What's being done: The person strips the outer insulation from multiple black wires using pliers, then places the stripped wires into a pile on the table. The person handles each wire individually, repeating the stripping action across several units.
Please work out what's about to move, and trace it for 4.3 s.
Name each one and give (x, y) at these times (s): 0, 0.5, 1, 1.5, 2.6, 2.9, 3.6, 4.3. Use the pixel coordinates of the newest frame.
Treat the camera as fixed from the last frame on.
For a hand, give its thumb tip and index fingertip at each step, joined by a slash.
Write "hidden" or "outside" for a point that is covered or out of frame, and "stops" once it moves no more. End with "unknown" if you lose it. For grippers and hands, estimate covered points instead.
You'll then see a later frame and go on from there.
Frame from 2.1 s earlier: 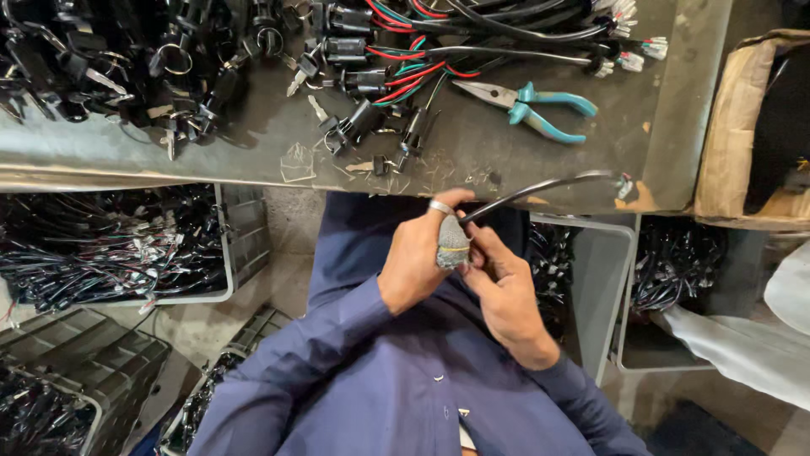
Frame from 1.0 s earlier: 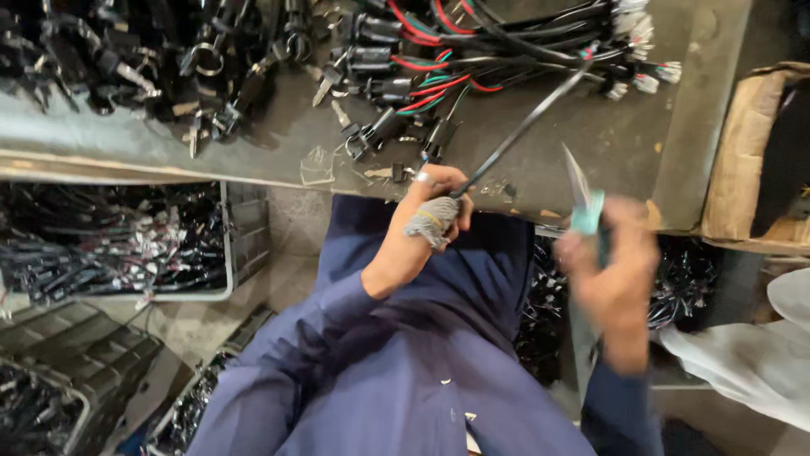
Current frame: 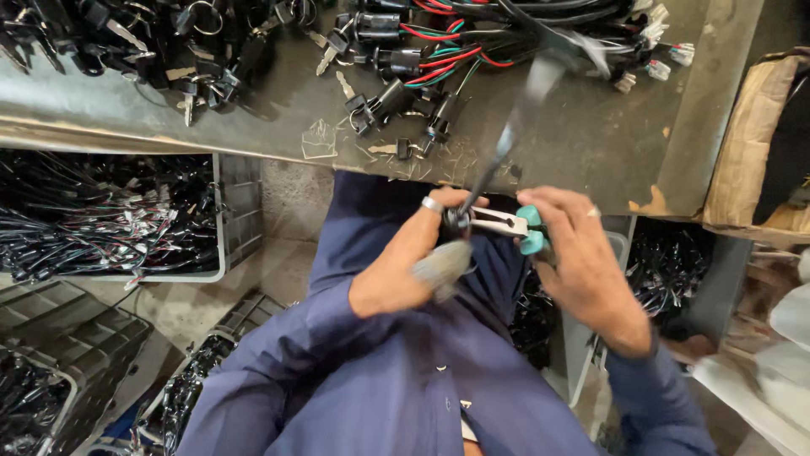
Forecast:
teal-handled long-nose pliers: (526, 229) (503, 235) (492, 243) (483, 248) (537, 138) (554, 102) stops
black key switch with cable: hidden hidden hidden hidden hidden outside (583, 247) (534, 201)
left hand: (467, 250)/(482, 200) (457, 232)/(454, 207) (436, 241)/(445, 202) (430, 240)/(438, 198) outside outside (510, 277)/(530, 255) (477, 243)/(491, 210)
right hand: (535, 252)/(527, 198) (515, 250)/(509, 217) (494, 250)/(494, 228) (474, 265)/(482, 235) (551, 179)/(556, 136) (559, 155)/(585, 110) outside/(803, 169) (509, 220)/(510, 202)

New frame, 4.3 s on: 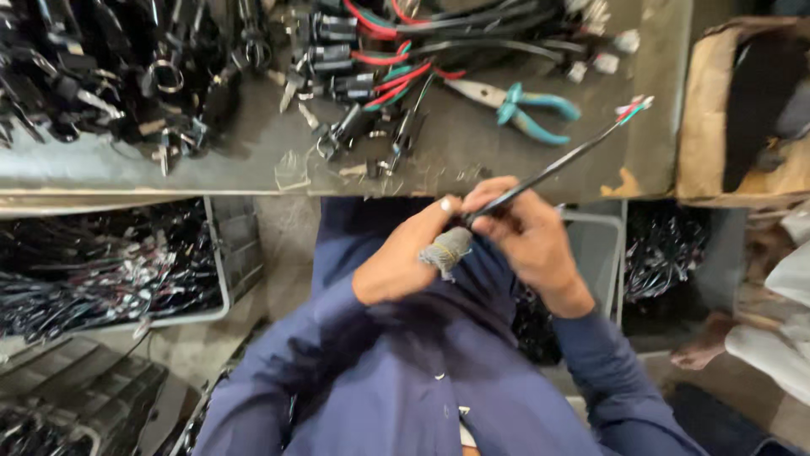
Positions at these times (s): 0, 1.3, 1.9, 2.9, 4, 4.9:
teal-handled long-nose pliers: (510, 104) (510, 104) (510, 104) (510, 104) (495, 227) (466, 241)
black key switch with cable: (504, 200) (513, 228) (474, 174) (495, 192) (452, 190) (449, 177)
left hand: (457, 247)/(465, 215) (460, 256)/(475, 226) (450, 217)/(444, 194) (465, 213)/(466, 182) (441, 249)/(444, 203) (410, 232)/(407, 211)
right hand: (482, 222)/(481, 204) (491, 223)/(493, 219) (464, 242)/(461, 207) (468, 260)/(484, 197) (513, 251)/(490, 207) (472, 251)/(469, 232)

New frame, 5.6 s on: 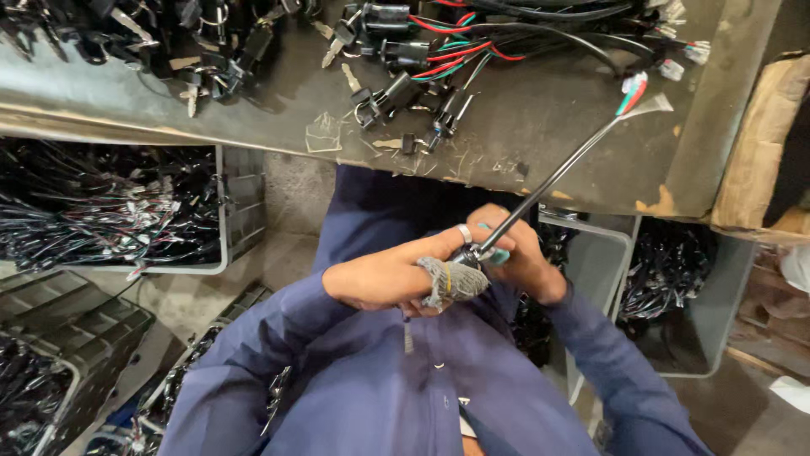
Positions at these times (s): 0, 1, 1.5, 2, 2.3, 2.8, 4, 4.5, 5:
teal-handled long-nose pliers: (494, 252) (586, 95) (586, 95) (586, 95) (586, 95) (586, 95) (586, 95) (616, 180) (526, 237)
black key switch with cable: hidden hidden (574, 224) (570, 236) (557, 194) (534, 214) (552, 211) (505, 155) (522, 229)
right hand: (471, 246)/(471, 224) (588, 159)/(601, 131) outside outside (522, 214)/(522, 199) (505, 226)/(540, 178) (527, 236)/(518, 219) (595, 189)/(615, 180) (528, 241)/(526, 213)

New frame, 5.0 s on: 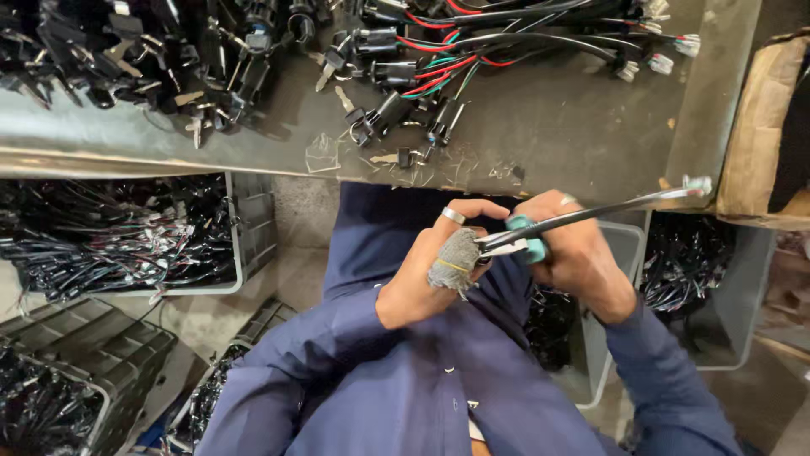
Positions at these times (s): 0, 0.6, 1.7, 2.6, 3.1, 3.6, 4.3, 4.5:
teal-handled long-nose pliers: (524, 241) (511, 239) (483, 250) (541, 170) (555, 112) stops
black key switch with cable: (516, 234) (486, 187) (485, 191) hidden hidden hidden hidden hidden
black key switch with cable: hidden hidden hidden (409, 52) (503, 176) (605, 259) (539, 190) (539, 210)
left hand: (490, 260)/(499, 213) (462, 242)/(467, 212) (428, 239)/(433, 207) (359, 77)/(402, 33) (412, 227)/(449, 200) (532, 288)/(547, 257) (481, 235)/(487, 183) (488, 235)/(492, 197)
right hand: (527, 244)/(521, 217) (522, 257)/(514, 223) (483, 269)/(485, 242) (552, 190)/(558, 146) (567, 152)/(498, 117) outside/(760, 172) (513, 212)/(519, 188) (495, 223)/(515, 191)

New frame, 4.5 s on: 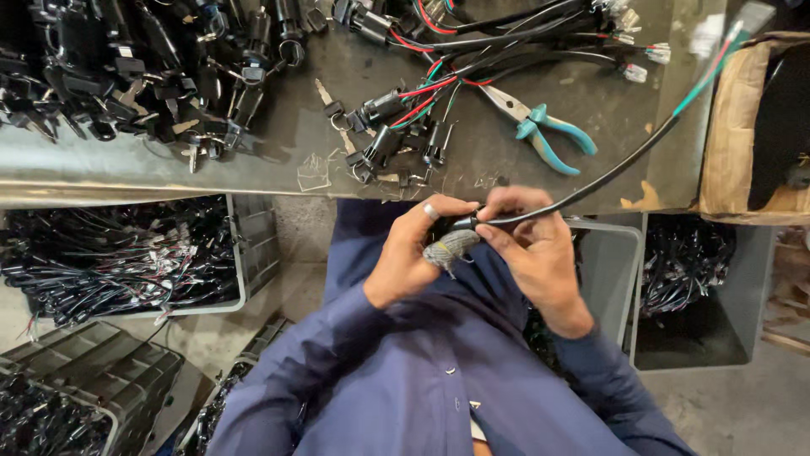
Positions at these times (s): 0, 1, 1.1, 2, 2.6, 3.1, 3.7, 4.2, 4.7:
teal-handled long-nose pliers: (530, 122) (530, 122) (530, 122) (519, 253) (504, 238) (493, 240) (485, 248) (475, 258) (476, 257)
black key switch with cable: (519, 218) (491, 201) (497, 210) (476, 177) (490, 216) (471, 194) (469, 195) (467, 194) (470, 205)
left hand: (472, 243)/(473, 207) (468, 237)/(469, 199) (477, 238)/(477, 207) (448, 201)/(461, 187) (455, 236)/(467, 208) (451, 247)/(448, 228) (444, 252)/(440, 222) (419, 239)/(420, 211) (440, 261)/(445, 226)
right hand: (479, 231)/(496, 200) (458, 268)/(457, 221) (483, 255)/(477, 226) (500, 273)/(507, 243) (514, 256)/(503, 217) (512, 261)/(495, 226) (490, 268)/(482, 238) (475, 262)/(479, 247) (467, 267)/(463, 243)

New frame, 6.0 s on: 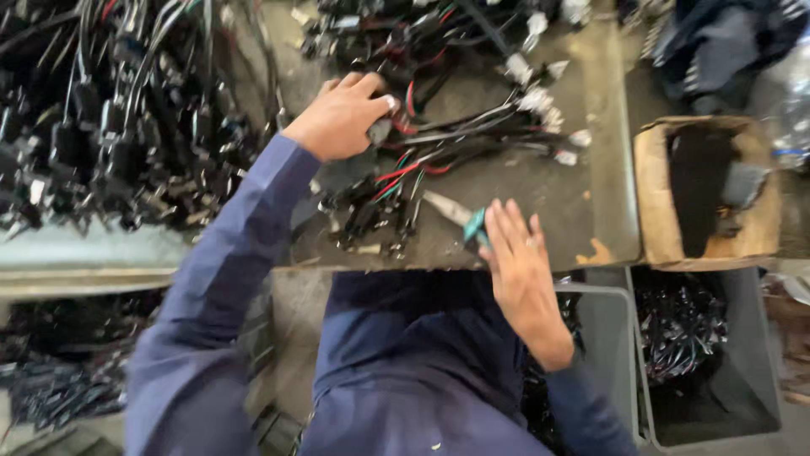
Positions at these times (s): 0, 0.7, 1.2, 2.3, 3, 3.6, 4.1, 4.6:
teal-handled long-nose pliers: (473, 224) (490, 177) (490, 177) (490, 177) (490, 177) (490, 177) (490, 177) (526, 262)
black key switch with cable: (402, 124) (494, 281) (508, 306) (499, 286) (471, 245) (477, 269) (477, 251) (456, 226)
left hand: (362, 133)/(393, 104) (477, 320)/(478, 313) (474, 340)/(480, 322) (430, 326)/(457, 277) (438, 287)/(443, 250) (461, 300)/(464, 275) (444, 259)/(455, 244) (428, 253)/(432, 246)
right hand: (485, 245)/(491, 207) (599, 220)/(570, 175) (709, 207)/(660, 241) (462, 299)/(471, 254) (445, 315)/(442, 273) (463, 313)/(459, 299) (452, 274)/(451, 254) (497, 285)/(510, 269)

